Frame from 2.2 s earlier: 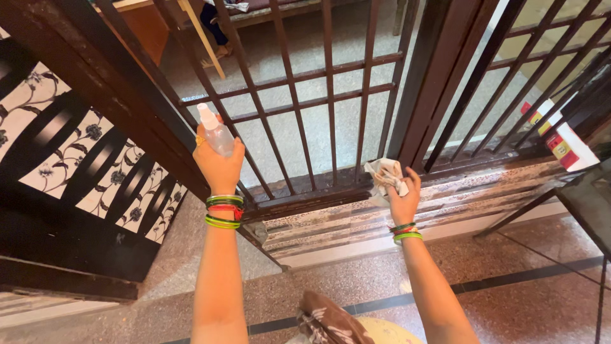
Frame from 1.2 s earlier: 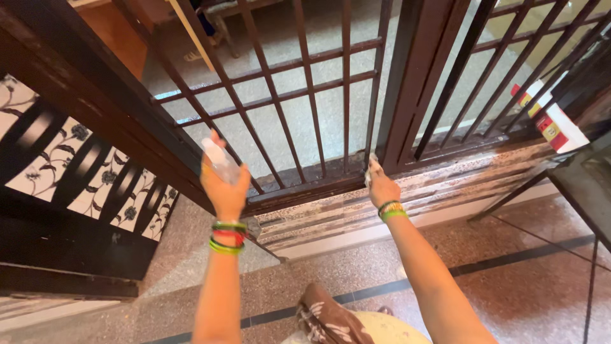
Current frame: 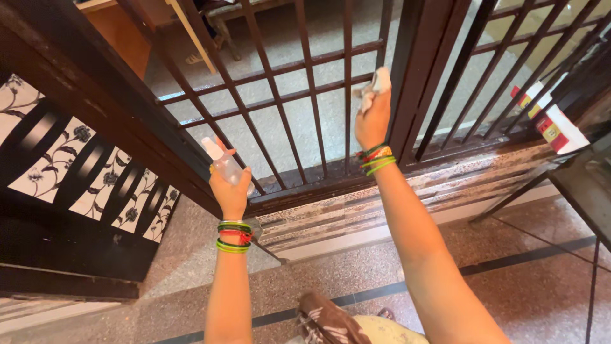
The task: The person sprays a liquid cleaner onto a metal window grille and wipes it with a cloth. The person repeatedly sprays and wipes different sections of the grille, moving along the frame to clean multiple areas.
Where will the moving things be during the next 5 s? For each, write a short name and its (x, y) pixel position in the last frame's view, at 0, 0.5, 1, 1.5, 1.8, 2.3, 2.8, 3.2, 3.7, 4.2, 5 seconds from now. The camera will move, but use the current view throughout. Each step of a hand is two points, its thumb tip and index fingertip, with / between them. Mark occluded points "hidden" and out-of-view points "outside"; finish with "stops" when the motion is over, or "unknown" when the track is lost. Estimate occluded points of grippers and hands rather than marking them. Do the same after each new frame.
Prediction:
small clear spray bottle: (225, 163) (225, 164) (227, 164) (227, 165) (228, 166) (232, 168) (276, 206) (294, 191) (333, 175) (384, 167) (376, 189)
crumpled off-white cloth: (373, 88) (364, 164) (346, 102) (348, 173) (314, 107) (324, 173) (286, 188) (266, 183) (225, 171) (182, 139) (195, 122)
left hand: (249, 170)/(234, 154) (246, 170)/(233, 155) (249, 169)/(235, 153) (248, 170)/(234, 155) (250, 172)/(236, 156) (252, 175)/(233, 156) (292, 213)/(287, 197) (286, 204)/(268, 188) (244, 189)/(230, 176) (214, 160)/(195, 146) (222, 141)/(204, 126)
right hand: (370, 97)/(379, 69) (363, 163)/(369, 150) (339, 107)/(348, 93) (339, 171)/(349, 155) (308, 112)/(308, 106) (320, 171)/(321, 160) (289, 194)/(291, 183) (282, 202)/(289, 183) (323, 177)/(332, 153) (381, 156)/(406, 139) (369, 184)/(383, 163)

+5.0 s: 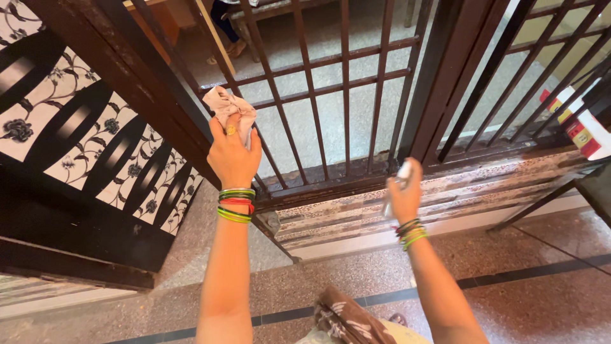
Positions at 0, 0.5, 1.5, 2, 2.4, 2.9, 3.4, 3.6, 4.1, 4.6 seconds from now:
small clear spray bottle: (398, 185) (367, 216) (386, 160) (338, 174) (331, 209) (365, 168) (369, 195) (376, 174) (378, 193) (394, 175)
right hand: (391, 181)/(407, 159) (358, 214)/(359, 192) (374, 157)/(390, 139) (328, 173)/(332, 152) (324, 211)/(323, 191) (353, 162)/(366, 148) (359, 196)/(366, 177) (364, 171)/(378, 155) (367, 192)/(376, 176) (383, 170)/(399, 155)

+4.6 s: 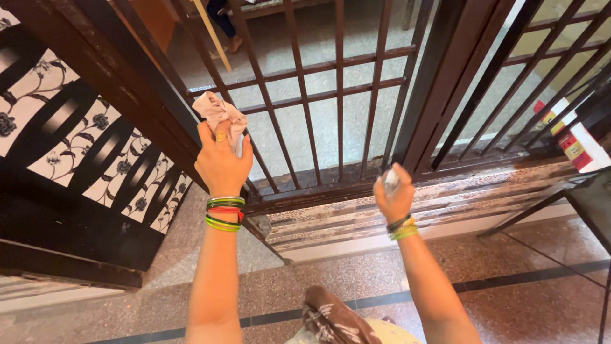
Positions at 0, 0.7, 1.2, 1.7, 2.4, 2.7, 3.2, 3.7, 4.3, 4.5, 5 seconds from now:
small clear spray bottle: (390, 183) (380, 198) (326, 203) (267, 166) (233, 116) (231, 115) (231, 116) (226, 108) stops
crumpled off-white cloth: (221, 115) (241, 123) (329, 217) (398, 105) (362, 169) (349, 93) (341, 175) (307, 99) (318, 180) (305, 165) (288, 147)
left hand: (247, 136)/(229, 122) (273, 157)/(247, 129) (330, 222)/(328, 201) (280, 186)/(264, 155) (242, 141)/(238, 117) (240, 141)/(239, 121) (238, 142)/(236, 119) (238, 133)/(234, 119) (243, 134)/(239, 122) (242, 133)/(237, 116) (243, 137)/(239, 121)
right hand: (379, 177)/(395, 164) (370, 194)/(388, 179) (341, 204)/(336, 184) (382, 124)/(393, 118) (358, 175)/(360, 170) (341, 110)/(347, 100) (334, 182)/(331, 176) (301, 116)/(297, 106) (314, 184)/(312, 180) (302, 175)/(305, 163) (282, 158)/(279, 151)

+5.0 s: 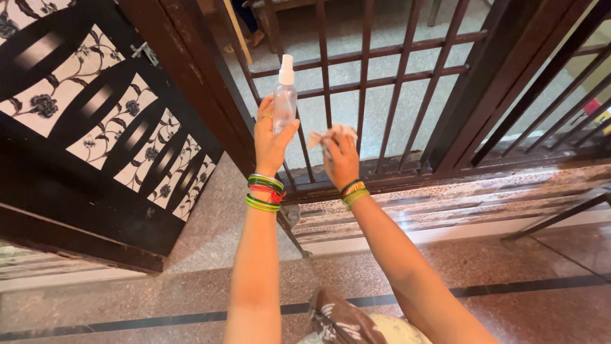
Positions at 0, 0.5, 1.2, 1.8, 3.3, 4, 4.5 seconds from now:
small clear spray bottle: (284, 97) (293, 99) (301, 103) (294, 102) (274, 96) (274, 96) (279, 93)
crumpled off-white cloth: (333, 138) (350, 155) (361, 171) (404, 91) (404, 167) (434, 132) (450, 157)
left hand: (296, 124)/(291, 108) (300, 126)/(289, 104) (307, 128)/(298, 122) (303, 126)/(293, 115) (289, 120)/(275, 104) (291, 120)/(282, 106) (293, 117)/(282, 101)
right hand: (325, 148)/(324, 141) (346, 165)/(349, 153) (358, 176)/(356, 169) (393, 106)/(397, 88) (399, 172)/(403, 167) (435, 132)/(445, 112) (451, 162)/(462, 147)

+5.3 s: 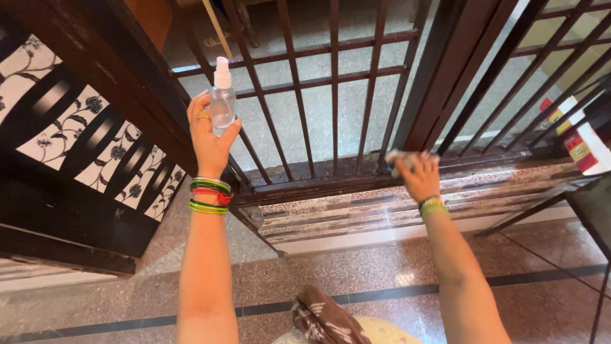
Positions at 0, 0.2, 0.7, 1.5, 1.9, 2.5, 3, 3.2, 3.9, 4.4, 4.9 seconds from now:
crumpled off-white cloth: (408, 161) (395, 177) (462, 47) (415, 136) (462, 28) (399, 177) (381, 170) (382, 167) (382, 175) (382, 166) (378, 173)
right hand: (410, 168)/(396, 158) (403, 182)/(392, 174) (422, 75)/(426, 55) (406, 150)/(396, 140) (428, 67)/(467, 20) (398, 191)/(393, 178) (385, 183)/(383, 164) (382, 171)/(380, 160) (382, 175)/(380, 180) (371, 178)/(364, 164) (368, 181)/(362, 167)

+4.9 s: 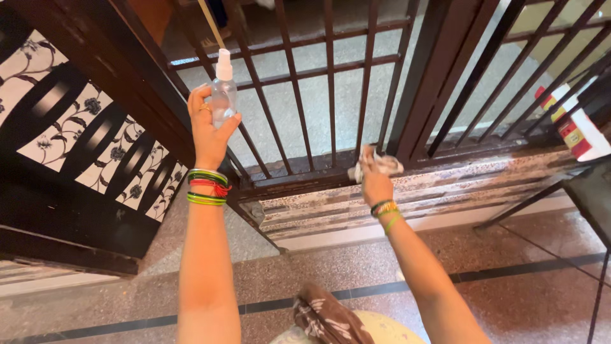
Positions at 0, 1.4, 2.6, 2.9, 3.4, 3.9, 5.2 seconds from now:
small clear spray bottle: (223, 91) (231, 100) (236, 103) (239, 105) (238, 104) (240, 104) (243, 102)
crumpled off-white cloth: (375, 165) (331, 162) (318, 176) (304, 160) (303, 159) (290, 180) (269, 182)
left hand: (240, 118)/(229, 109) (244, 123)/(233, 111) (243, 127)/(234, 117) (245, 127)/(234, 117) (245, 127)/(235, 117) (246, 127)/(236, 115) (248, 130)/(241, 118)
right hand: (365, 173)/(360, 160) (335, 175)/(330, 153) (311, 200)/(313, 178) (303, 177)/(295, 161) (302, 177)/(297, 163) (290, 205)/(288, 183) (267, 208)/(264, 184)

